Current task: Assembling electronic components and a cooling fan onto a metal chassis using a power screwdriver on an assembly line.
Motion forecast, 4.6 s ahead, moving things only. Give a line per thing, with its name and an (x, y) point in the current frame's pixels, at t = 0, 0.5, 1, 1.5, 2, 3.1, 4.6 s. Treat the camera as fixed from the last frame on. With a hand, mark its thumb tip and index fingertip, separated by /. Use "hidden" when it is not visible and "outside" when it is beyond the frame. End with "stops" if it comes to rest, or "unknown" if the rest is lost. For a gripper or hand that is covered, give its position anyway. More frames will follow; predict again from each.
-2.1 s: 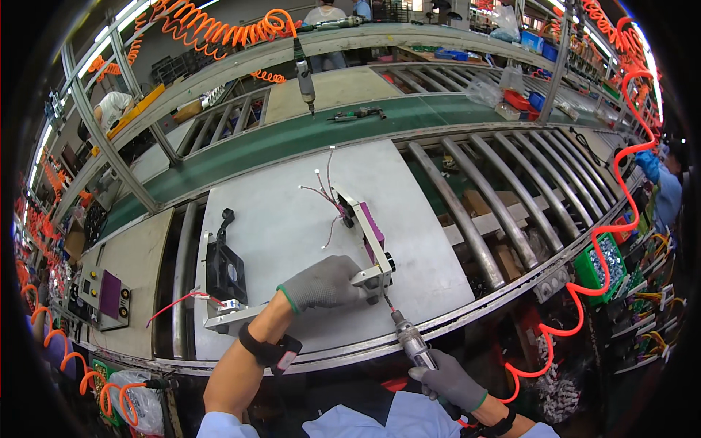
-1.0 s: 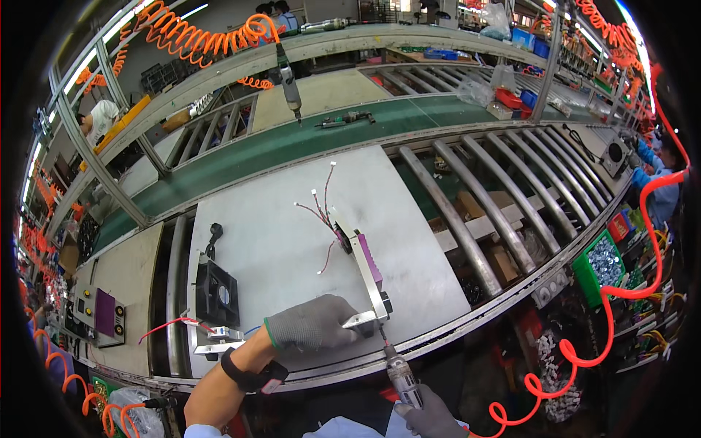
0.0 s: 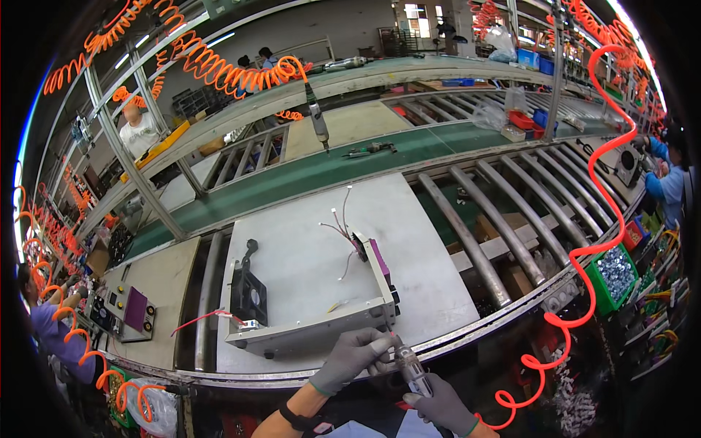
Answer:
metal chassis with cooling fan and purple panel: (312, 331) (312, 331) (312, 331) (312, 331) (303, 326) (311, 323) (328, 325)
silver pneumatic screwdriver with red-banded bit: (413, 372) (421, 387) (424, 389) (421, 365) (420, 363) (461, 371) hidden
left hand: (390, 342)/(391, 347) (388, 334)/(392, 343) (389, 331)/(399, 338) (368, 310)/(363, 294) (374, 304)/(365, 309) (324, 330)/(315, 305) (282, 420)/(272, 416)
right hand: (408, 396)/(414, 385) (422, 420)/(428, 399) (427, 426)/(427, 410) (417, 398)/(424, 386) (416, 395)/(422, 383) (465, 404)/(473, 383) (422, 354)/(421, 336)

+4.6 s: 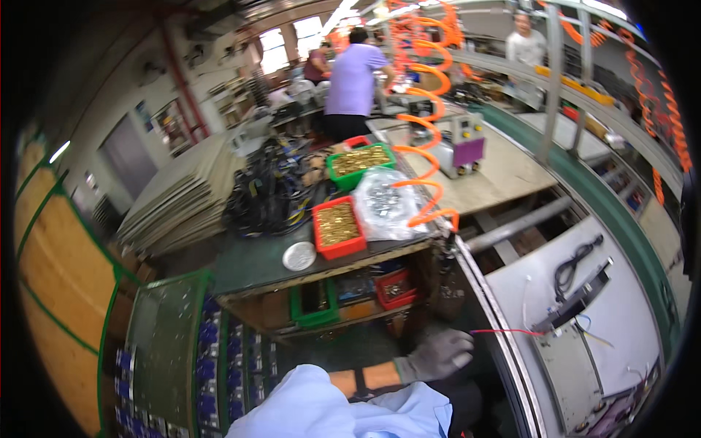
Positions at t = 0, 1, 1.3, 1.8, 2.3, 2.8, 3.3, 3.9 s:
circuit board with four blue capacitors: hidden (130, 359) (125, 360) (135, 355) (155, 276) (530, 383) (536, 372) (537, 369)
circuit board with four blue capacitors: hidden hidden hidden hidden (159, 285) (462, 415) (488, 404) (501, 391)
left hand: (464, 358)/(467, 348) (128, 355)/(126, 356) (133, 352)/(120, 353) (127, 344)/(123, 351) (136, 282)/(151, 259) (456, 434)/(501, 429) (485, 414)/(502, 416) (485, 408)/(497, 417)
right hand: outside (518, 372)/(525, 349) (524, 373)/(527, 355) (518, 370)/(520, 360) (507, 396)/(520, 383) (543, 414)/(568, 400) (522, 380)/(543, 359) (532, 374)/(544, 367)

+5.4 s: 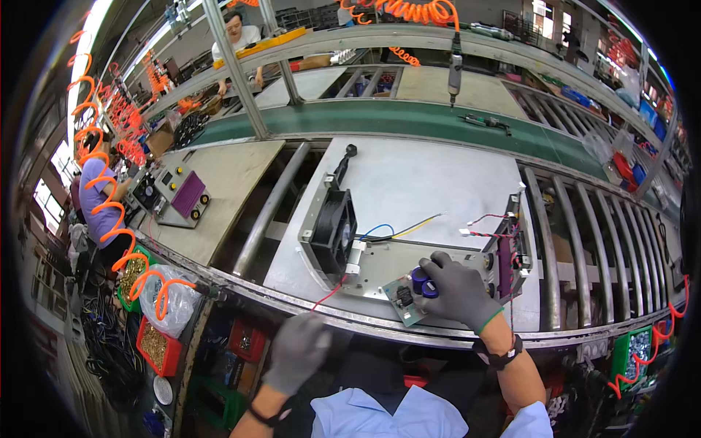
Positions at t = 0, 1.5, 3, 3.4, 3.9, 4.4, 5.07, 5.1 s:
circuit board with four blue capacitors: (414, 293) (413, 274) (398, 266) (412, 263) stops
left hand: (321, 336)/(319, 323) (402, 312)/(399, 293) (381, 308)/(381, 298) (379, 309)/(380, 298) (381, 308)/(381, 298) (386, 319)/(387, 308) (398, 326)/(396, 319) (398, 325)/(394, 317)
right hand: (422, 297)/(427, 263) (404, 265)/(425, 242) (394, 273)/(395, 233) (380, 246)/(396, 199) (436, 193)/(440, 191) (398, 124)/(406, 132) (446, 75)/(452, 77) (444, 72)/(449, 76)

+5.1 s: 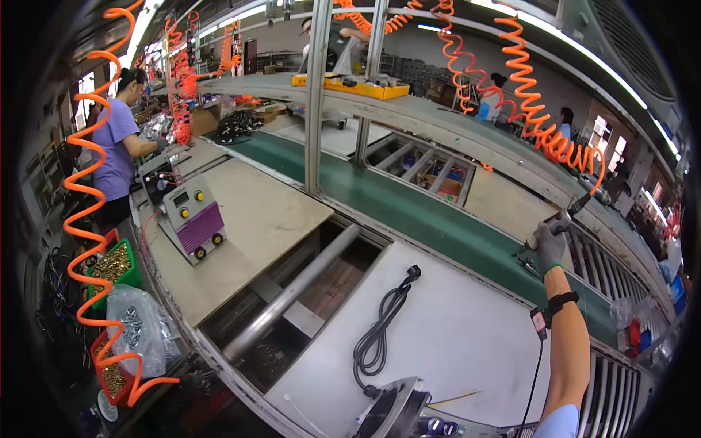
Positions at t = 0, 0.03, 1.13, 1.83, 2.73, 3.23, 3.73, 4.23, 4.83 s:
pneumatic screwdriver with green collar and orange hose: (553, 228) (554, 227) outside outside outside outside outside outside outside
small round white dish of screws: (107, 407) (107, 407) hidden hidden outside stops
left hand: outside outside (104, 384)/(96, 373) (108, 398)/(89, 380) outside stops
right hand: (540, 224)/(544, 229) (540, 222)/(543, 227) outside outside outside outside outside outside outside

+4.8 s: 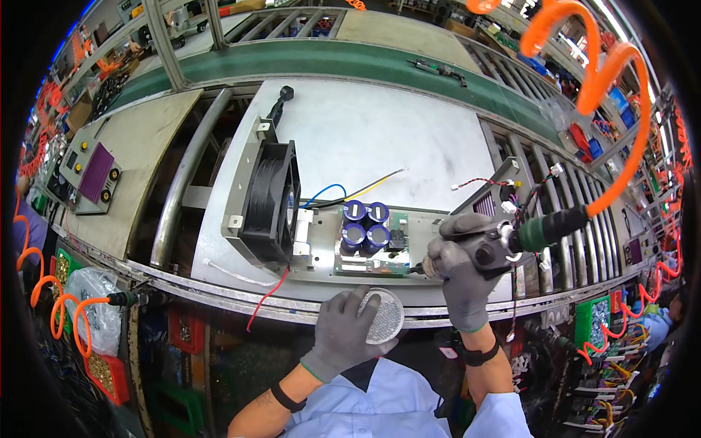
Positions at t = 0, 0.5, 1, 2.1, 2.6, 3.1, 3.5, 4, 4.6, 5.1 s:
pneumatic screwdriver with green collar and orange hose: (482, 250) (471, 251) (431, 280) (377, 234) (428, 273) (448, 288) (426, 281) (423, 277) (458, 179) (449, 168)
right hand: (442, 251)/(459, 220) (429, 248)/(441, 226) (386, 281)/(397, 258) (336, 243)/(340, 217) (374, 277)/(377, 248) (401, 287)/(412, 263) (388, 279)/(399, 267) (390, 279)/(396, 266) (435, 167)/(441, 154) (424, 161)/(433, 154)

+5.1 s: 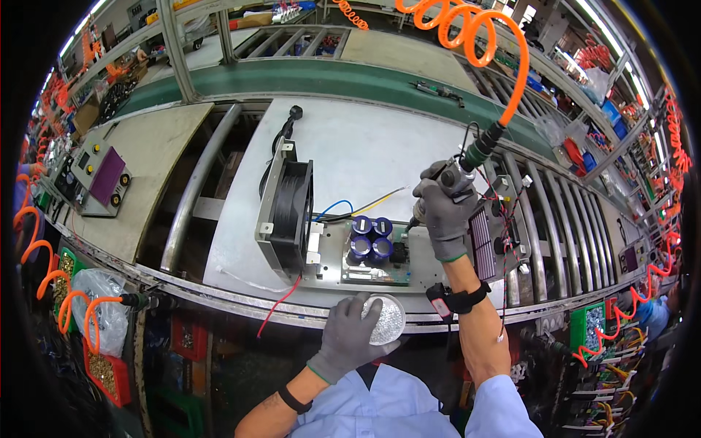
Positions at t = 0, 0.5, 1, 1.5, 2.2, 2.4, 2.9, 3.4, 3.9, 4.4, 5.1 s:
pneumatic screwdriver with green collar and orange hose: (447, 186) (439, 271) (428, 276) (414, 185) (381, 173) (373, 167) (416, 170) (441, 217) (436, 238) (472, 283) (493, 297)
left hand: (392, 343)/(380, 303) (394, 342)/(375, 305) (396, 342)/(377, 306) (396, 341)/(377, 308) (398, 344)/(378, 309) (397, 343)/(377, 308) (397, 342)/(379, 309) (358, 316)/(343, 292) (345, 317)/(357, 315) (360, 327)/(366, 330) (374, 327)/(364, 311)
right hand: (424, 180)/(433, 174) (399, 275)/(409, 255) (392, 283)/(399, 266) (379, 185)/(385, 167) (352, 179)/(353, 163) (348, 171)/(349, 158) (416, 148)/(416, 135) (456, 183)/(447, 172) (448, 204)/(440, 189) (479, 277)/(476, 237) (463, 301)/(483, 265)

